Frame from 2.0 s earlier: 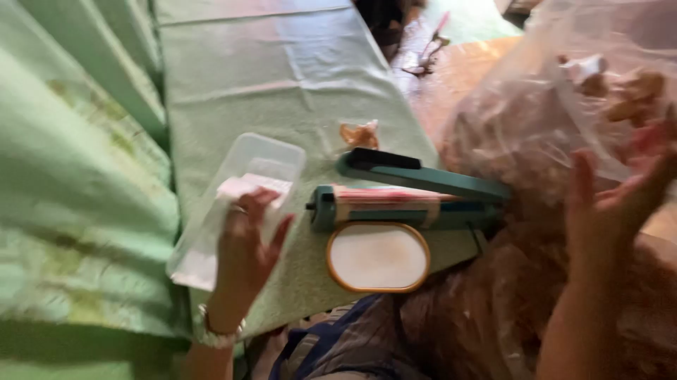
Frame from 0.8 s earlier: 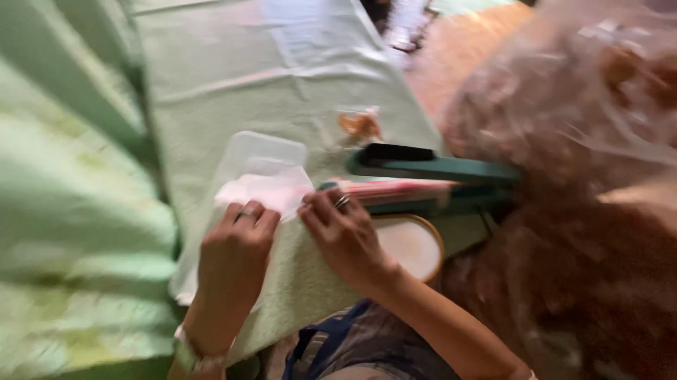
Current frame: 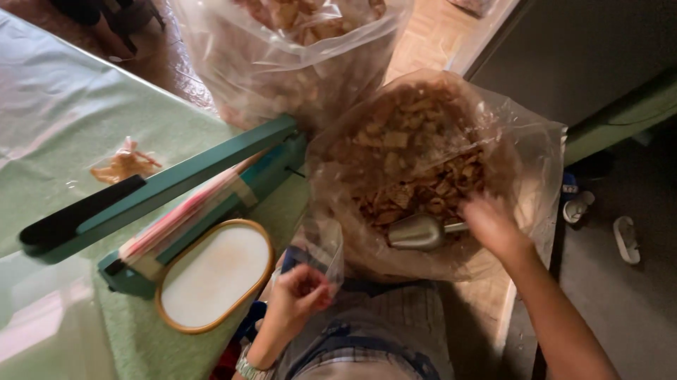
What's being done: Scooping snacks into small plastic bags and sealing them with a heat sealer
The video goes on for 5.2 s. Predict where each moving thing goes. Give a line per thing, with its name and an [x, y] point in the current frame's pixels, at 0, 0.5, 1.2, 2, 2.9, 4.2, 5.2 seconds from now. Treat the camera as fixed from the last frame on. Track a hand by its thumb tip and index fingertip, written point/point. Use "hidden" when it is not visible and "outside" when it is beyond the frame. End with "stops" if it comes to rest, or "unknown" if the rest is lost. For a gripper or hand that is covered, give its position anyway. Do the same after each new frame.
small clear plastic bag: [315, 255] [327, 275] [342, 262] [338, 267] [334, 269] [378, 179] [409, 206]
metal scoop: [420, 231] [410, 247] [407, 240] [398, 236] [390, 230] [445, 222] [452, 203]
large ridged snack piece: hidden hidden hidden hidden hidden [453, 229] [432, 201]
left hand: [329, 285]/[325, 286] [327, 283]/[325, 288] [347, 266]/[337, 250] [338, 274]/[326, 235] [329, 279]/[320, 243] [375, 205]/[382, 202] [402, 202]/[399, 208]
right hand: [472, 214]/[462, 206] [431, 248]/[440, 256] [433, 245]/[442, 245] [418, 245]/[417, 236] [417, 242]/[412, 231] [487, 250]/[483, 231] [487, 220]/[488, 216]

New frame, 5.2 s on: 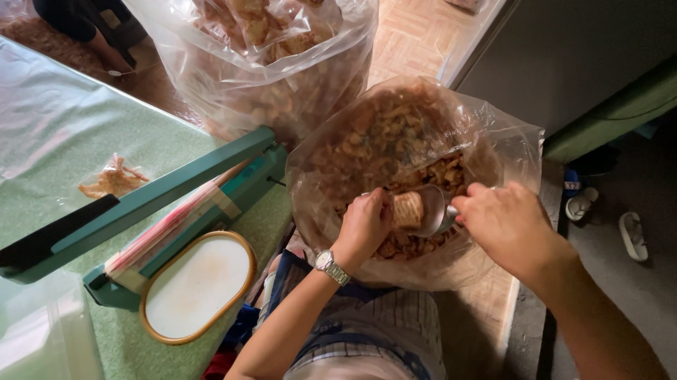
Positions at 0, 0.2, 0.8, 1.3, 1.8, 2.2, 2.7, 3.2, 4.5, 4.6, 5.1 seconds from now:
small clear plastic bag: [387, 213] [383, 214] [373, 202] [385, 204] [391, 215] [401, 213] [390, 203] [381, 206] [397, 216] [397, 217] [402, 226]
metal scoop: [425, 211] [423, 214] [402, 242] [384, 248] stops
large ridged snack piece: [407, 209] [403, 212] [378, 205] [386, 206] [397, 184] [431, 179] [429, 196] [439, 203] [424, 220] [426, 219] [414, 239]
left hand: [380, 209]/[376, 216] [380, 204]/[373, 214] [366, 189]/[366, 181] [384, 188]/[384, 180] [370, 264]/[411, 233] [380, 266]/[389, 221] [369, 232]/[348, 181] [343, 219]/[347, 180] [354, 215]/[363, 196] [350, 214]/[361, 199] [364, 216]/[376, 206]
right hand: [461, 227]/[463, 223] [459, 223]/[464, 222] [438, 250]/[435, 243] [399, 224]/[399, 210] [406, 183]/[412, 198] [451, 164]/[436, 173] [457, 191]/[442, 195] [466, 192]/[449, 200] [448, 216]/[429, 211] [451, 217]/[436, 211] [430, 239]/[422, 231]

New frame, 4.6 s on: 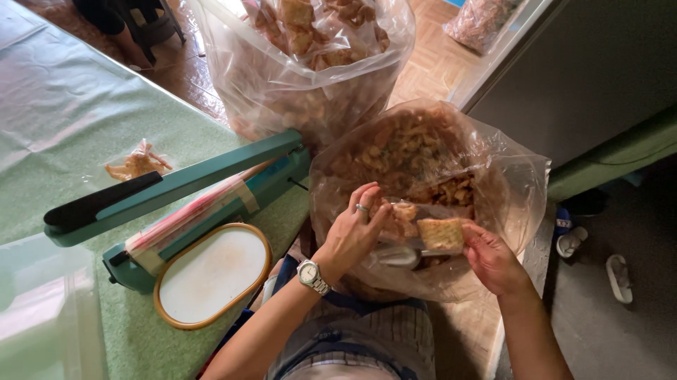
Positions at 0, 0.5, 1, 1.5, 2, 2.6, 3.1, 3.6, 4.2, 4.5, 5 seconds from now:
small clear plastic bag: [416, 227] [423, 235] [433, 235] [426, 228] [417, 221] [406, 219] [405, 217] [420, 228] [406, 230] [400, 219] [394, 208]
large ridged snack piece: [441, 233] [432, 249] [435, 256] [433, 244] [443, 229] [472, 226] [462, 226] [426, 228] [397, 229] [388, 226] [384, 230]
left hand: [374, 219]/[387, 205] [388, 222]/[402, 213] [384, 218]/[405, 206] [394, 220]/[404, 206] [381, 225]/[396, 203] [369, 230]/[378, 198] [373, 231]/[371, 190] [384, 238]/[395, 194] [393, 247]/[407, 208] [399, 254]/[396, 205] [398, 265]/[389, 200]
right hand: [465, 234]/[452, 226] [449, 249]/[441, 242] [449, 264]/[444, 254] [448, 248]/[441, 239] [459, 235]/[456, 227] [492, 232]/[484, 231] [485, 231]/[476, 221] [446, 235]/[438, 229] [409, 237]/[409, 228] [434, 230]/[421, 232] [395, 197]/[406, 205]

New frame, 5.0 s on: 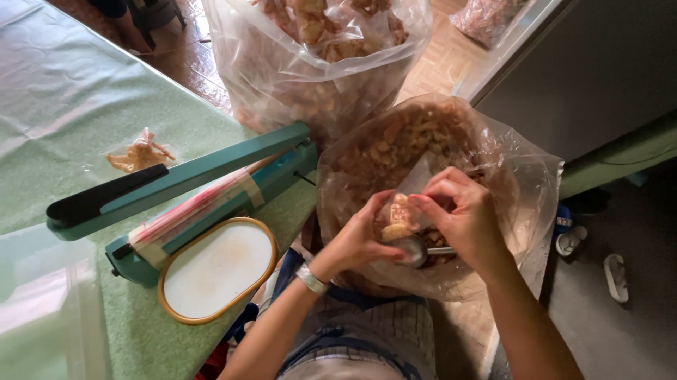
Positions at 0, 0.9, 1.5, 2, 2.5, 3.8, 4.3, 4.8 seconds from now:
small clear plastic bag: [407, 206] [235, 233] [190, 238] [165, 261] [168, 290] [204, 240] [227, 233] [215, 247]
large ridged snack piece: [397, 228] [227, 244] [185, 249] [176, 272] [164, 303] [211, 253] [233, 245] [217, 255]
left hand: [410, 264]/[401, 196] [255, 277]/[204, 221] [157, 289]/[146, 242] [162, 260]/[147, 238] [131, 302]/[124, 302] [162, 218]/[174, 209] [136, 185]/[160, 186] [156, 180]/[162, 197]
right hand: [410, 195]/[421, 203] [291, 271]/[308, 237] [219, 247]/[201, 227] [183, 246]/[171, 239] [216, 254]/[214, 256] [205, 197]/[206, 192] [82, 129]/[56, 105] [76, 177]/[83, 136]

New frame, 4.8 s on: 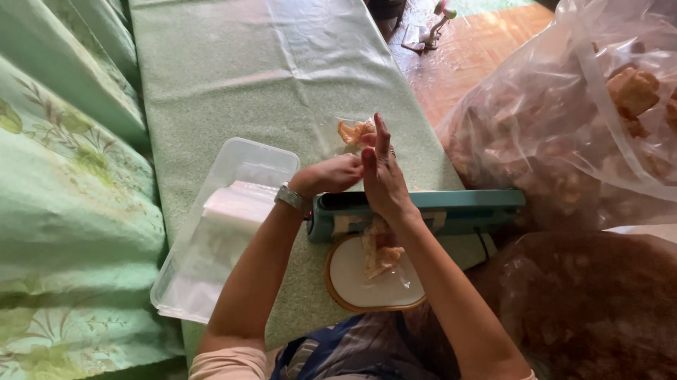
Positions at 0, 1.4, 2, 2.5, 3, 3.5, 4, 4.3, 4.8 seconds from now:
small clear plastic bag: [383, 249] [379, 250] [381, 252] [382, 250] [381, 242] [378, 242] [389, 256] [444, 309] outside
teal heat sealer: [417, 209] [425, 215] [424, 212] [426, 212] [430, 215] stops
large ridged snack piece: [381, 256] [377, 259] [377, 260] [376, 256] [377, 249] [374, 248] [386, 265] [445, 303] outside
left hand: [378, 168]/[369, 182] [377, 177]/[363, 180] [379, 179]/[363, 187] [381, 178]/[366, 187] [423, 150]/[404, 140] [365, 188]/[357, 175] [386, 222]/[382, 215] [452, 333]/[441, 274] outside
right hand: [367, 147]/[378, 114] [395, 251]/[386, 223] [395, 255]/[388, 224] [394, 251]/[389, 221] [392, 250]/[402, 217] [391, 253]/[407, 223] [398, 285]/[418, 234] [447, 347]/[485, 285] outside

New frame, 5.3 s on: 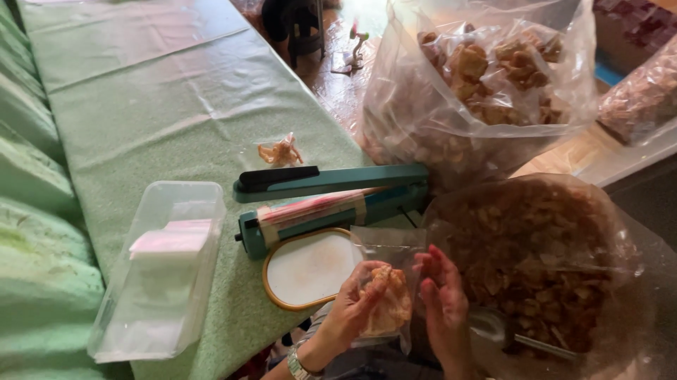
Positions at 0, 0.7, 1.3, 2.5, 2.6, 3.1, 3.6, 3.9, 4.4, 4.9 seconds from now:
small clear plastic bag: [386, 287] [368, 298] [381, 292] [385, 277] [389, 280] [391, 296] [402, 275] [402, 278] [410, 272] [401, 282]
large ridged snack piece: [387, 296] [365, 298] [369, 288] [382, 271] [384, 275] [378, 291] [387, 272] [389, 274] [395, 267] [384, 279]
left hand: [383, 282]/[390, 269] [369, 325]/[373, 284] [382, 326]/[358, 265] [385, 295]/[375, 299] [385, 293]/[376, 297] [402, 310]/[367, 263] [380, 278]/[375, 245] [385, 277]/[377, 245] [382, 275]/[385, 244] [394, 291]/[387, 250]
right hand: [426, 283]/[430, 249] [405, 270]/[398, 271] [414, 302]/[428, 305] [414, 291]/[413, 289] [419, 287]/[418, 291] [418, 291]/[413, 296] [442, 294]/[456, 280] [415, 297]/[414, 291] [452, 299]/[415, 280] [415, 320]/[408, 309]

